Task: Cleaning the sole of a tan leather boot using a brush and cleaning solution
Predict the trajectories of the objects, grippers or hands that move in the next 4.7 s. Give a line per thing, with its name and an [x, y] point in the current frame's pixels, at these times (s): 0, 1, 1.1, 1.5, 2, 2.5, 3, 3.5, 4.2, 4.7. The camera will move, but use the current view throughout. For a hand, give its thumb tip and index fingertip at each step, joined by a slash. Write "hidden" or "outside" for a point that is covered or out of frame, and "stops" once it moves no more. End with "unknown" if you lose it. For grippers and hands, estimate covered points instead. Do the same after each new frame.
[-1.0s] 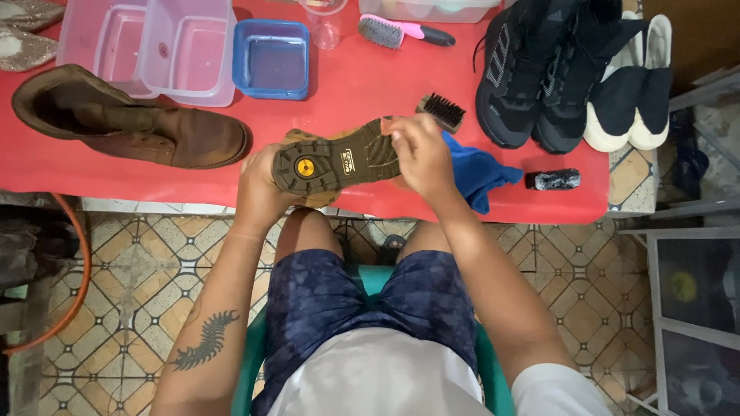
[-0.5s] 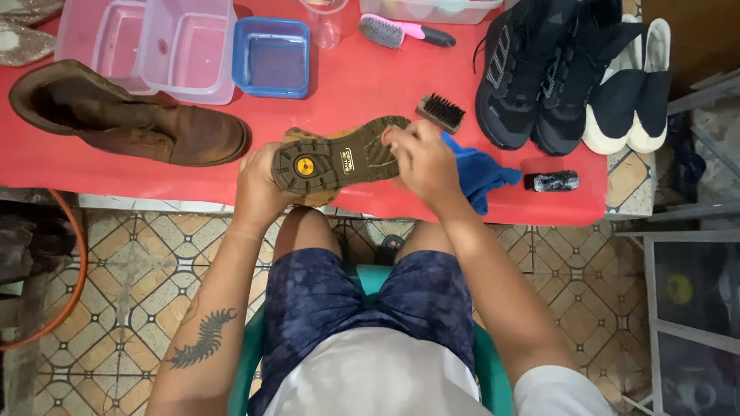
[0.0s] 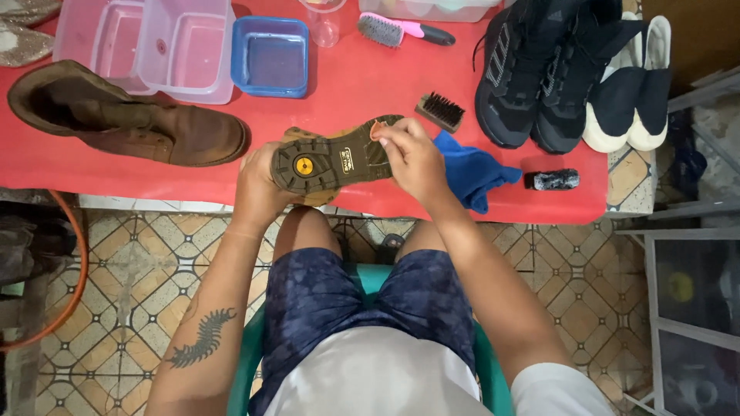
small orange brush: [379, 132] [390, 127] [398, 127] [391, 130] [392, 129] [380, 132] [409, 132] [400, 130] [402, 135] [390, 159]
right hand: [385, 140]/[374, 136] [398, 134]/[389, 130] [405, 135]/[397, 130] [397, 137]/[389, 132] [399, 135]/[391, 132] [387, 140]/[377, 135] [416, 135]/[413, 130] [403, 143]/[398, 137] [401, 143]/[396, 135] [396, 163]/[387, 162]

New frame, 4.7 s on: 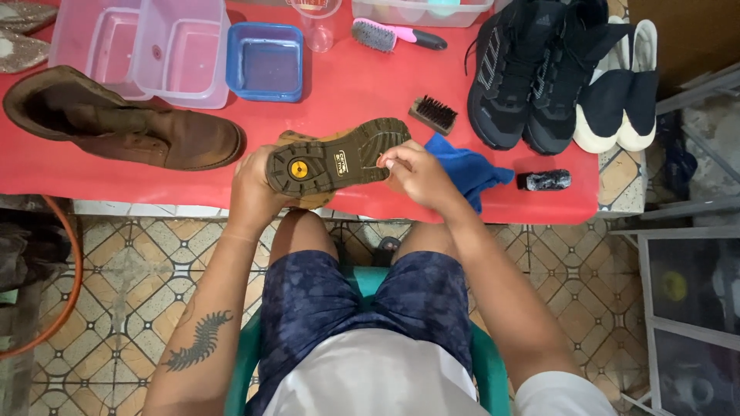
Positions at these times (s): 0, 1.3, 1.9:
small orange brush: [384, 161] [401, 141] [405, 144]
right hand: [390, 164]/[380, 164] [406, 138]/[398, 141] [411, 146]/[407, 147]

